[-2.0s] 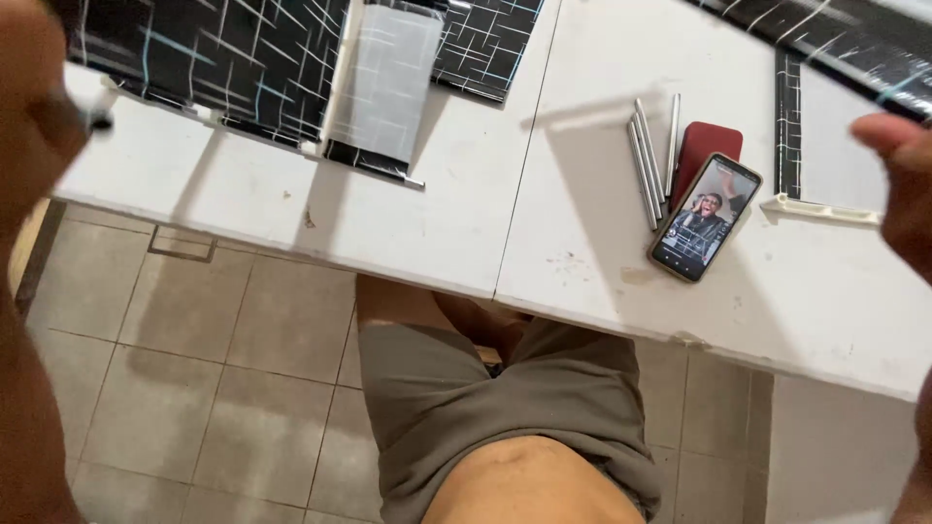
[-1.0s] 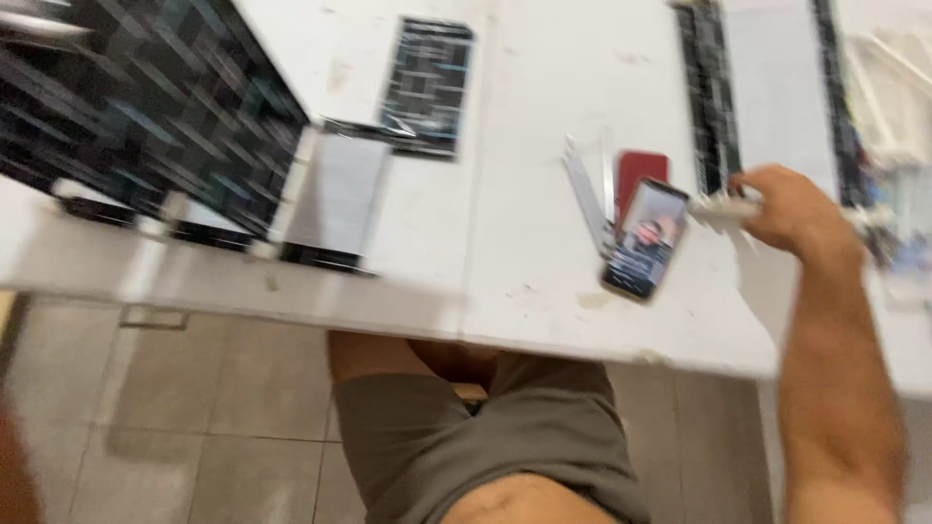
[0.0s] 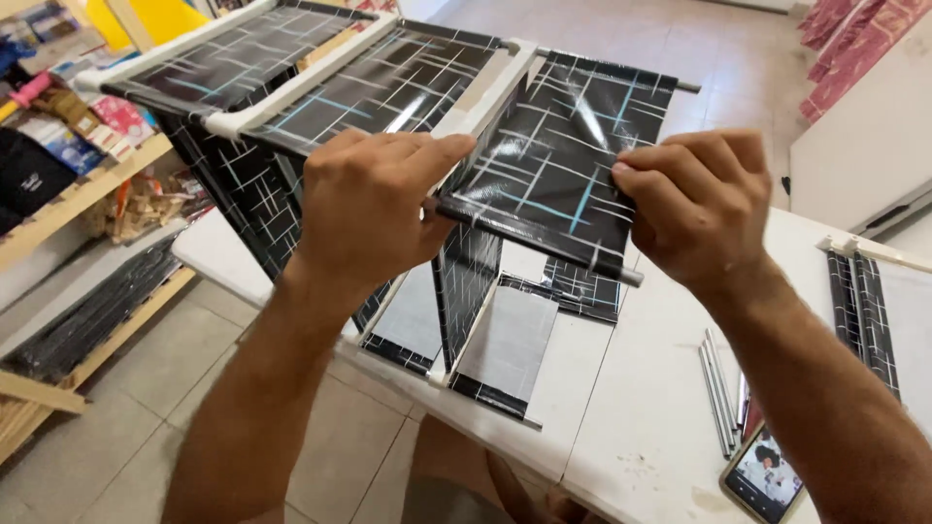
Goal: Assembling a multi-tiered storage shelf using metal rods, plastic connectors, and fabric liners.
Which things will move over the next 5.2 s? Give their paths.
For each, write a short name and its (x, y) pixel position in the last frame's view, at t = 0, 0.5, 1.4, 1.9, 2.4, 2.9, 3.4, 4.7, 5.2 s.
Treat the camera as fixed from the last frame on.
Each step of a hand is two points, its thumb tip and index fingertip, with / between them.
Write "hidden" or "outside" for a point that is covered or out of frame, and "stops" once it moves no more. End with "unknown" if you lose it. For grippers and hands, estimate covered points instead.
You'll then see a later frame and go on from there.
black patterned shelf unit: (342, 218) (359, 204) (371, 189) (381, 196) (387, 200) (374, 219) (378, 219) hidden (358, 213)
black patterned fabric liner: (561, 160) (860, 203) (592, 281) (551, 280) (531, 317) (535, 321) (596, 259) (589, 240) (586, 199)
stack of black fabric liners: (585, 291) (585, 291) (585, 291) (585, 291) (585, 291) (585, 291) (585, 291) (568, 228) (572, 197)
left hand: (462, 176)/(470, 135) (474, 172)/(463, 136) (472, 167)/(455, 140) (476, 169)/(458, 140) (477, 179)/(451, 144) stops
right hand: (607, 166)/(617, 178) (855, 189)/(850, 202) (630, 264)/(611, 253) (616, 298)/(592, 274) (530, 333)/(551, 298) (565, 308)/(568, 279) (636, 214)/(640, 195) (576, 290)/(571, 273) (580, 242)/(577, 232)

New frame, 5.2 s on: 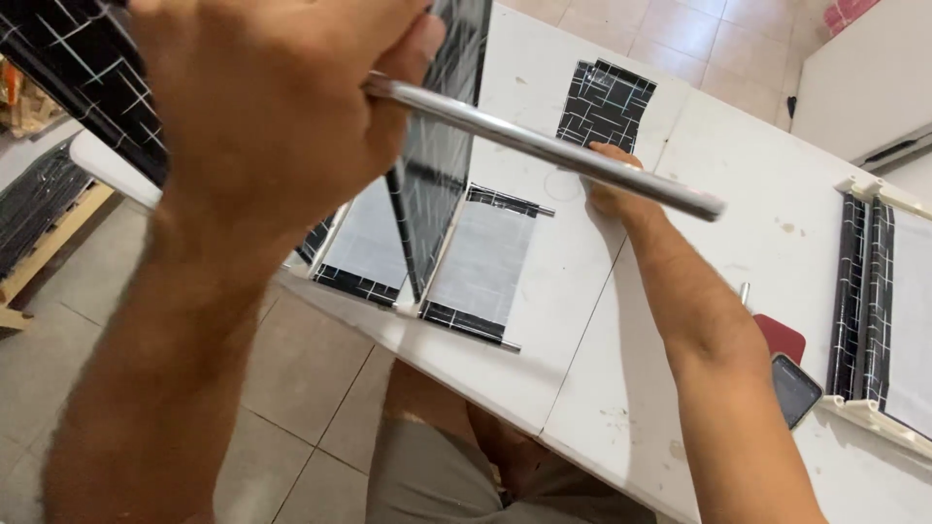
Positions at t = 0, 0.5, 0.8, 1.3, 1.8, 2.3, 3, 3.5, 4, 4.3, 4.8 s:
black patterned shelf unit: (306, 131) (297, 159) (317, 152) (297, 167) (336, 155) (323, 153) (323, 113) (310, 126) (344, 155) (327, 162) (330, 163)
black patterned fabric liner: (484, 265) (484, 265) (497, 266) (474, 290) (496, 306) (597, 332) (641, 107) (599, 144) stops
stack of black fabric liners: (591, 111) (599, 144) (599, 144) (599, 144) (599, 144) (599, 144) hidden hidden hidden hidden hidden
short metal rod: (475, 335) (475, 335) (475, 335) (475, 335) (475, 335) (475, 335) (475, 335) (475, 335) (454, 363) (486, 376) (690, 330)
left hand: outside/(376, 41) (455, 85)/outside (445, 280)/(425, 281) (402, 278)/(388, 290) (408, 260)/(386, 277) (407, 260)/(396, 277) (434, 276)/(412, 283) (435, 279)/(414, 288) (430, 284)/(413, 290) (425, 277)/(408, 285) (426, 282)/(403, 291)
right hand: (586, 166)/(582, 153) (541, 276)/(533, 265) (536, 291)/(525, 263) (503, 282)/(504, 285) (532, 293)/(532, 295) (644, 319)/(631, 320) (650, 114)/(653, 110) (604, 129)/(610, 114) (443, 329)/(457, 346) (488, 349)/(503, 366) (676, 325)/(694, 326)

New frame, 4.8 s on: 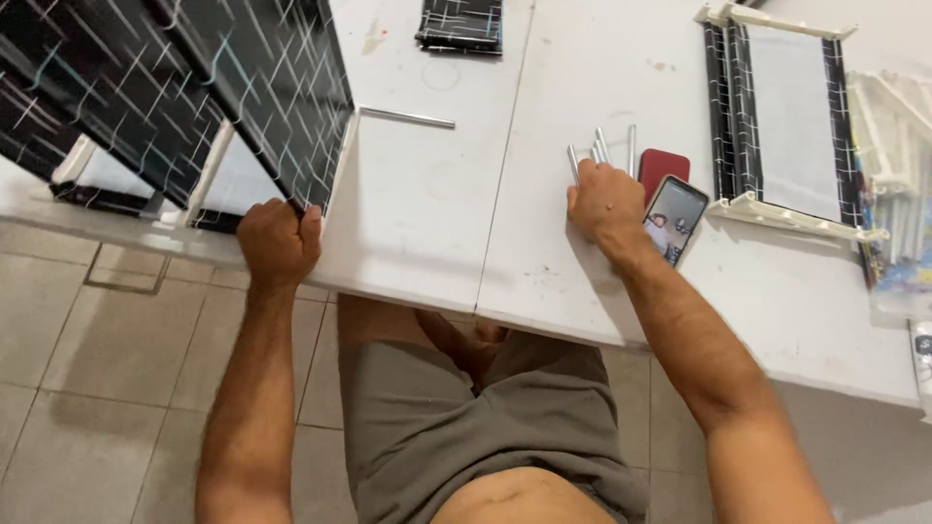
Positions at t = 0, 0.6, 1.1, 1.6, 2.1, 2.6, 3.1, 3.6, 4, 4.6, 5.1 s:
black patterned shelf unit: (160, 102) (247, 115) (233, 137) (297, 117) (336, 94) (267, 110) (167, 148) (189, 153) (224, 162) (242, 169) (254, 160)
short metal rod: (580, 182) (599, 192) stops
short metal rod: (408, 118) (408, 118) (435, 206) (425, 271) (426, 270) (426, 267) (433, 278) (458, 282) (472, 284) (478, 299) (482, 293)
left hand: (317, 208)/(300, 227) (301, 212)/(289, 234) (254, 264)/(220, 324) (295, 205)/(255, 281) (326, 180)/(302, 182) (358, 253)/(331, 255) (360, 233)/(334, 221) (380, 228)/(358, 197) (395, 225)/(372, 189) (405, 245)/(380, 212) (402, 242)/(369, 211)
right hand: (573, 187)/(589, 184) (663, 242)/(669, 227) (468, 289)/(474, 240) (419, 267)/(438, 265) (413, 271)/(437, 268) (422, 267)/(438, 272) (398, 276)/(437, 293) (444, 281)/(472, 286) (459, 282)/(491, 293) (474, 301)/(481, 286) (489, 294)/(481, 283)

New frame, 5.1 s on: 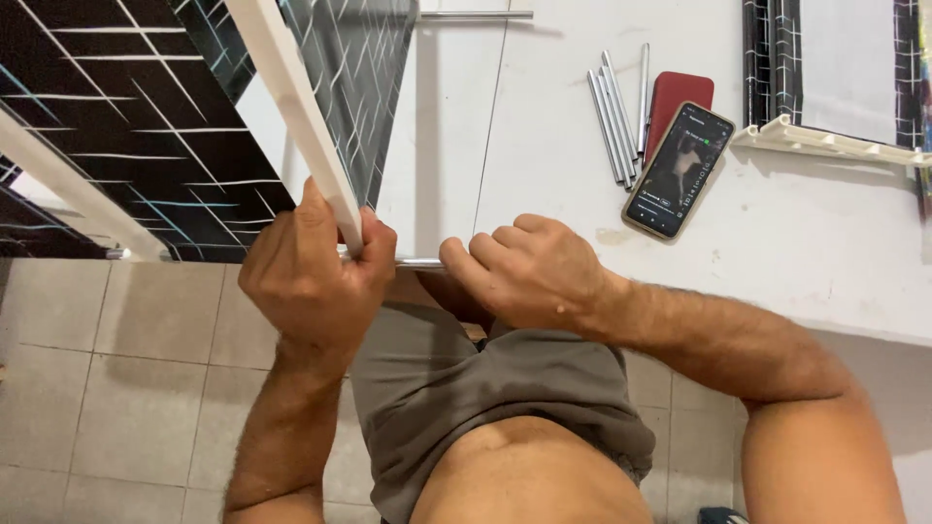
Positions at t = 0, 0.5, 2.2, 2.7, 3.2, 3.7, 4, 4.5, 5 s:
black patterned shelf unit: (167, 131) (177, 130) (183, 109) (121, 133) (182, 106) (175, 88) (177, 83) (189, 82) (184, 90)
short metal rod: (451, 263) (463, 267) (599, 139) stops
short metal rod: (476, 15) (476, 15) (423, 236) (424, 272) (444, 257) (499, 174) (551, 145) (602, 147) (602, 147)
short metal rod: hidden hidden (437, 79) (437, 79) (437, 79) (437, 79) (437, 79) (437, 79) (453, 195)
left hand: (360, 210)/(318, 179) (375, 212)/(336, 181) unknown
right hand: (463, 262)/(455, 250) (470, 263)/(474, 270) (468, 239)/(470, 238) (451, 281)/(458, 270) (421, 245)/(451, 267) (506, 194)/(516, 189) (550, 163)/(559, 150) (701, 179)/(689, 151) (453, 241)/(454, 213)

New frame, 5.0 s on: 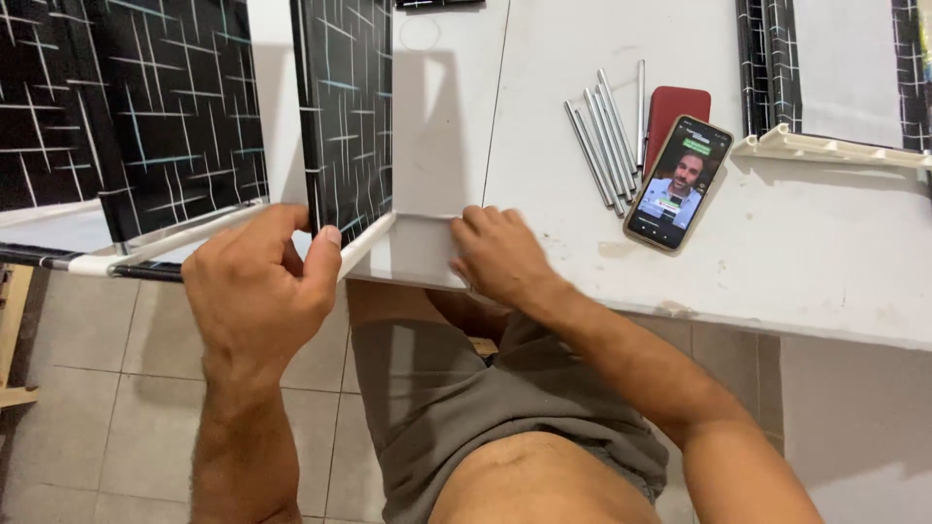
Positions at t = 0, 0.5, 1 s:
black patterned shelf unit: (197, 131) (224, 144) (224, 131)
short metal rod: (444, 218) (458, 266) (443, 259)
left hand: (324, 233)/(310, 233) (328, 238)/(282, 234) (277, 152)/(233, 203)
right hand: (456, 258)/(457, 230) (446, 265)/(462, 264) (435, 268)/(462, 270)

